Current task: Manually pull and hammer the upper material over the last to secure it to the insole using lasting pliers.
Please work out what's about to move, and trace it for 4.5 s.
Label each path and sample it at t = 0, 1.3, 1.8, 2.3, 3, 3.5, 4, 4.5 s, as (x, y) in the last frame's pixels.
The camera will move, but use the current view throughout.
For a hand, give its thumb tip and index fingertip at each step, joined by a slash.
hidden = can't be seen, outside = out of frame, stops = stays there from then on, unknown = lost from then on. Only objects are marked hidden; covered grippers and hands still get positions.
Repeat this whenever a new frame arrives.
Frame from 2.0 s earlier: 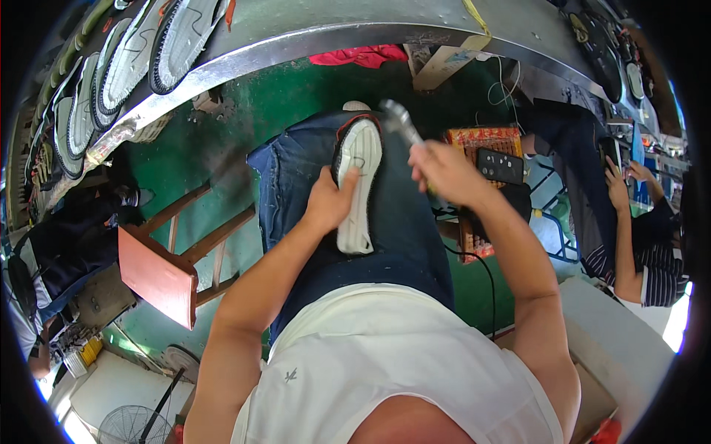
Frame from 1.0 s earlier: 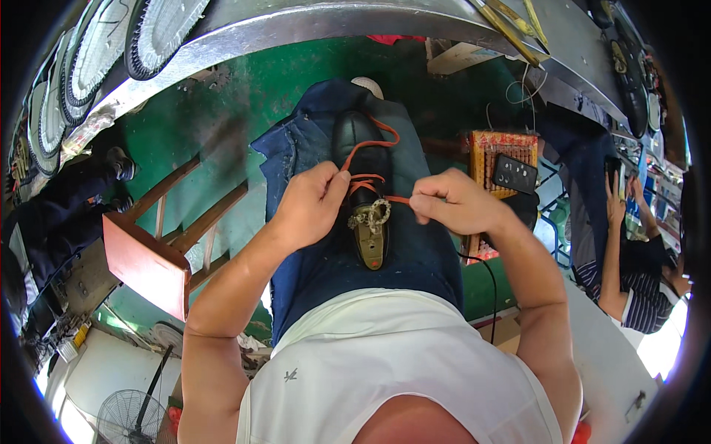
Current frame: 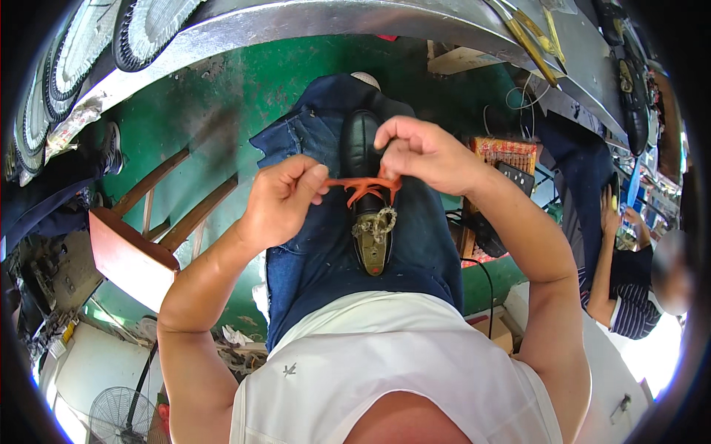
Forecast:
metal lasting pliers with yellowish handles: (522, 36) (522, 36) (522, 36) (522, 36) (530, 44) (409, 217) (395, 192) (418, 183)
black shoe on a last with orange laces: (369, 191) (371, 189) (368, 175) outside hidden hidden hidden hidden
black shoe on a last with orange laces: (156, 26) (156, 26) (156, 26) outside (352, 190) (353, 202) (347, 199) (348, 194)
left hand: (325, 173)/(325, 182) (350, 205)/(361, 193) (255, 118)/(258, 81) unknown
right hand: (385, 162)/(379, 160) (375, 196)/(380, 203) (351, 249)/(394, 174) outside (517, 73)/(529, 48) (403, 238)/(390, 231) (386, 208)/(389, 199) (408, 219)/(411, 212)

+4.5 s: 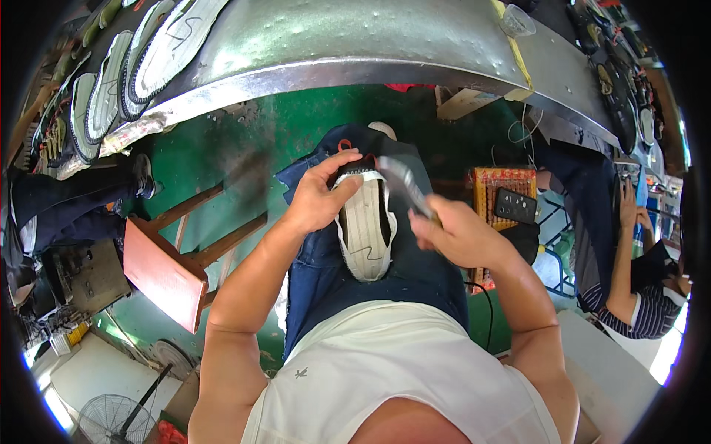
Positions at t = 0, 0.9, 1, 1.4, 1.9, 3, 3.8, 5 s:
metal lasting pliers with yellowish handles: (413, 193) (430, 249) (417, 250) (398, 241) (402, 239) (416, 183) (465, 204) (412, 215)
black shoe on a last with orange laces: (364, 220) (386, 211) (388, 212) (388, 212) (385, 196) (386, 208) (383, 186) (385, 216)
left hand: (358, 181)/(359, 160) (378, 250)/(358, 207) (380, 252)/(357, 206) (373, 255)/(367, 207) (347, 194)/(362, 191) (371, 224)/(357, 202) (396, 164)/(376, 133) (364, 188)/(370, 188)
right hand: (410, 227)/(414, 224) (434, 276)/(432, 266) (439, 270)/(434, 246) (430, 252)/(431, 240) (415, 257)/(417, 247) (415, 210)/(422, 214) (455, 226)/(450, 214) (424, 236)/(439, 232)

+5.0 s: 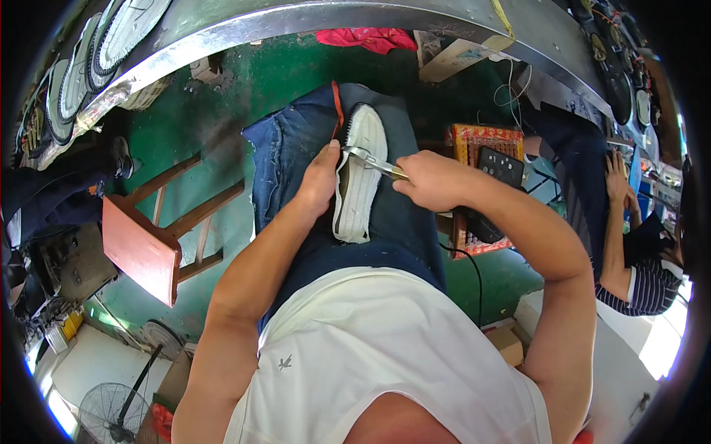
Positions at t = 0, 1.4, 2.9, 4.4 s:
metal lasting pliers with yellowish handles: (382, 166) (404, 188) (406, 169) (429, 120)
left hand: (334, 143)/(342, 144) (372, 155)/(359, 145) (363, 165)/(347, 140) (366, 140)/(345, 135)
right hand: (397, 191)/(414, 188) (423, 210)/(419, 199) (422, 196)/(431, 196) (437, 140)/(439, 148)

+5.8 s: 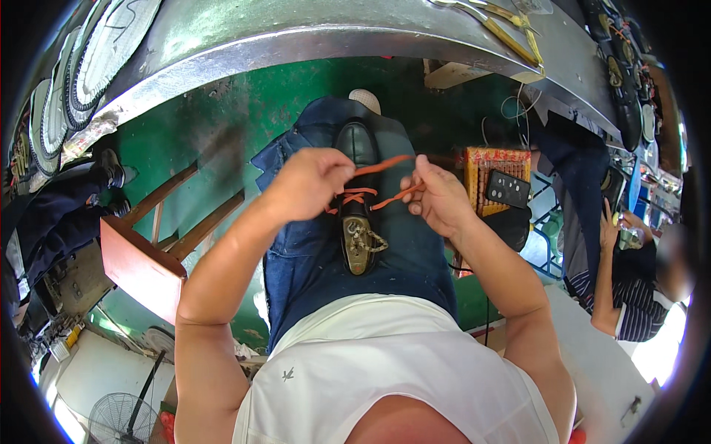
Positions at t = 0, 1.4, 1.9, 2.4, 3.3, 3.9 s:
black shoe on a last with orange laces: (357, 196) (351, 190) (353, 180) (350, 198) hidden hidden
black shoe on a last with orange laces: (113, 47) (113, 47) (113, 47) (113, 47) outside (248, 158)
left hand: (351, 169)/(353, 169) (309, 206)/(305, 213) (341, 198)/(356, 190) (346, 209)/(347, 203) outside (215, 146)/(189, 67)
right hand: (416, 161)/(409, 175) (438, 199)/(436, 203) (363, 203)/(361, 202) (385, 204)/(386, 193) unknown

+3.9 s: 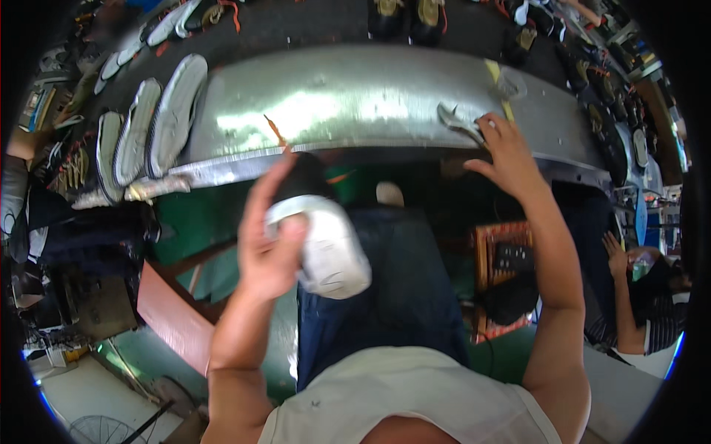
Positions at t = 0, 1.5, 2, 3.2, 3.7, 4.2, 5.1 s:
metal lasting pliers with yellowish handles: (468, 128) (414, 258) (425, 251) (429, 261) (446, 278) (421, 317) (412, 309)
black shoe on a last with orange laces: (317, 231) (387, 274) (405, 304) (396, 279) (398, 279) stops
left hand: (302, 219)/(280, 162) (378, 236)/(378, 214) (403, 323)/(387, 271) (375, 292)/(378, 254) (383, 303)/(384, 267) (398, 317)/(375, 269) (396, 313)/(363, 276)
right hand: (476, 153)/(482, 123) (423, 281)/(432, 279) (412, 275)/(410, 265) (408, 280)/(419, 257) (434, 290)/(432, 276) (449, 317)/(439, 292) (439, 318)/(441, 306)

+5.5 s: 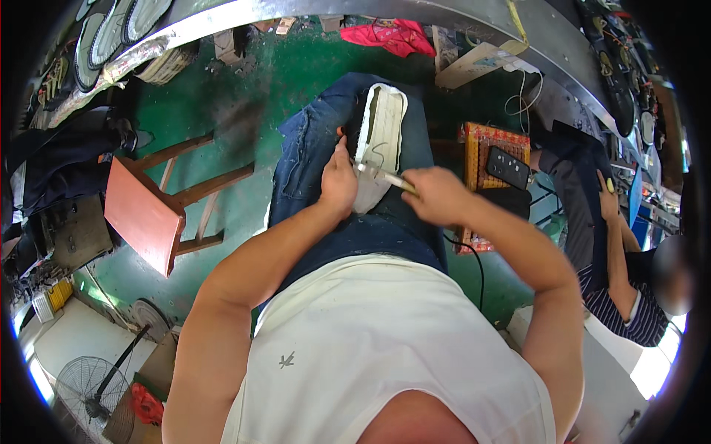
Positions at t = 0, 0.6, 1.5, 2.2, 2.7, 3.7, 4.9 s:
metal lasting pliers with yellowish handles: (392, 179) (396, 150) (401, 139) (385, 153) (349, 169) (410, 172) (411, 149)
black shoe on a last with orange laces: (378, 148) (381, 145) (374, 151) (359, 138) (353, 135) (385, 154) (386, 158)
left hand: (339, 145)/(347, 142) (365, 157)/(356, 126) (361, 176)/(343, 146) (325, 170)/(322, 129) (321, 179)/(319, 126) (362, 148)/(361, 147) (362, 112)/(375, 122)
right hand: (409, 198)/(414, 189) (410, 174)/(417, 167) (409, 160)/(416, 172) (396, 179)/(396, 181) (364, 189)/(370, 186) (424, 204)/(419, 187) (427, 172)/(440, 169)

